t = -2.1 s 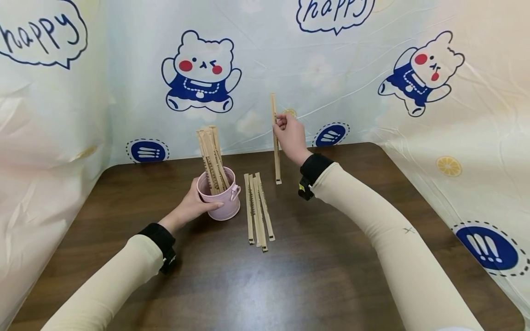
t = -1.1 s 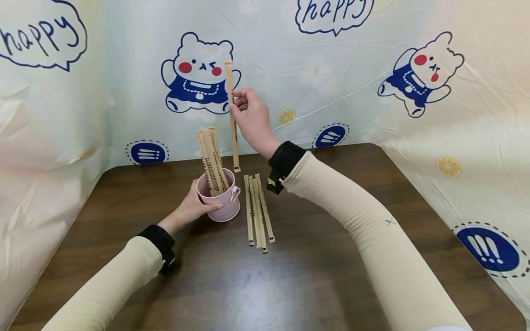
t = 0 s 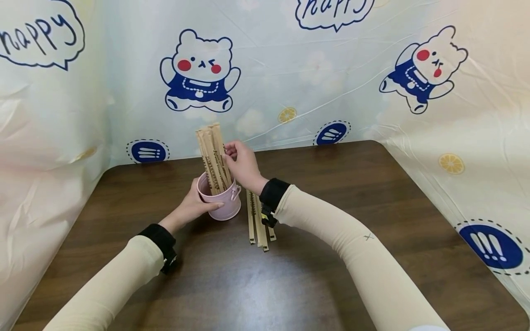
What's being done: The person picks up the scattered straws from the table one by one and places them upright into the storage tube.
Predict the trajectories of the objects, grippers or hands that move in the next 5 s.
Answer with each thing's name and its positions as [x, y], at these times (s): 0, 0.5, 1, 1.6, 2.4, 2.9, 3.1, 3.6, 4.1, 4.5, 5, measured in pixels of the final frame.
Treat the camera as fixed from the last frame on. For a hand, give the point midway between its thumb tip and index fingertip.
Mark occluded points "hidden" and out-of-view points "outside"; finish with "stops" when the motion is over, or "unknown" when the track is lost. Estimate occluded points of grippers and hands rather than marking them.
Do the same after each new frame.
paper-wrapped straw: [272, 232] [272, 232] [272, 232] [272, 232] [265, 206] [270, 207] [271, 203] [276, 176] [276, 134] [255, 111] [222, 133]
right hand: [215, 152] [222, 158] [239, 150] [254, 178] [259, 193] [259, 194] [260, 191] [268, 165] [269, 124] [247, 101] [214, 124]

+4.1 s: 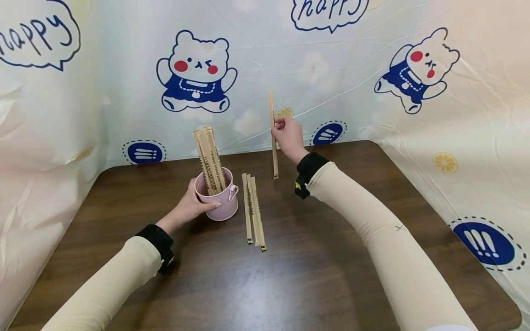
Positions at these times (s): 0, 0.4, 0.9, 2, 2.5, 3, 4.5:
paper-wrapped straw: [273, 134] [252, 111] [219, 133] [218, 165] hidden hidden hidden
right hand: [266, 125] [244, 102] [211, 125] [213, 159] [227, 151] [246, 167] [258, 194]

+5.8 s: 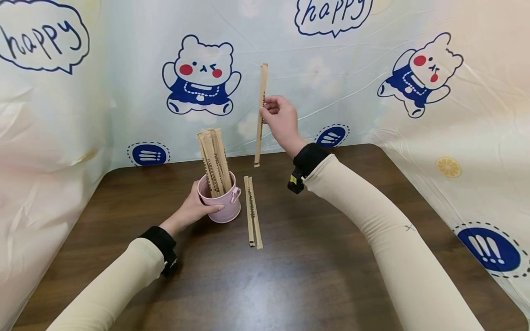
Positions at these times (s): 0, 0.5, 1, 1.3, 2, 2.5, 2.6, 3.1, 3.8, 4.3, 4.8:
paper-wrapped straw: [261, 115] [226, 135] [221, 161] [222, 166] hidden hidden hidden hidden hidden hidden hidden
paper-wrapped straw: [254, 212] [254, 212] [254, 212] [254, 212] [254, 212] [254, 212] [254, 212] [256, 210] [264, 203] [269, 175] [246, 130]
right hand: [253, 104] [219, 126] [213, 154] [213, 159] [230, 152] [242, 181] [244, 189] [248, 200] [251, 193] [256, 164] [235, 124]

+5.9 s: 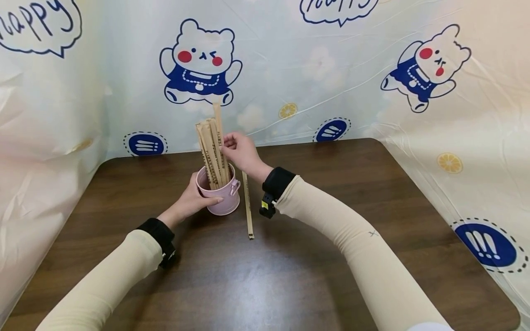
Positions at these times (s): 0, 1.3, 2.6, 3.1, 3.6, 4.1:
paper-wrapped straw: [248, 204] [248, 204] [252, 202] [262, 175] [254, 132] [231, 106]
right hand: [212, 145] [235, 158] [242, 190] [249, 164] [245, 121] [224, 100]

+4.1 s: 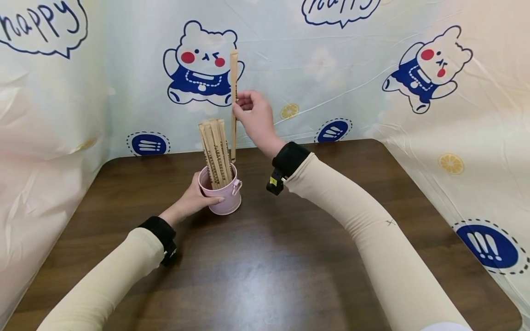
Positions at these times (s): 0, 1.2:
paper-wrapped straw: [234, 107] [227, 160]
right hand: [226, 100] [222, 157]

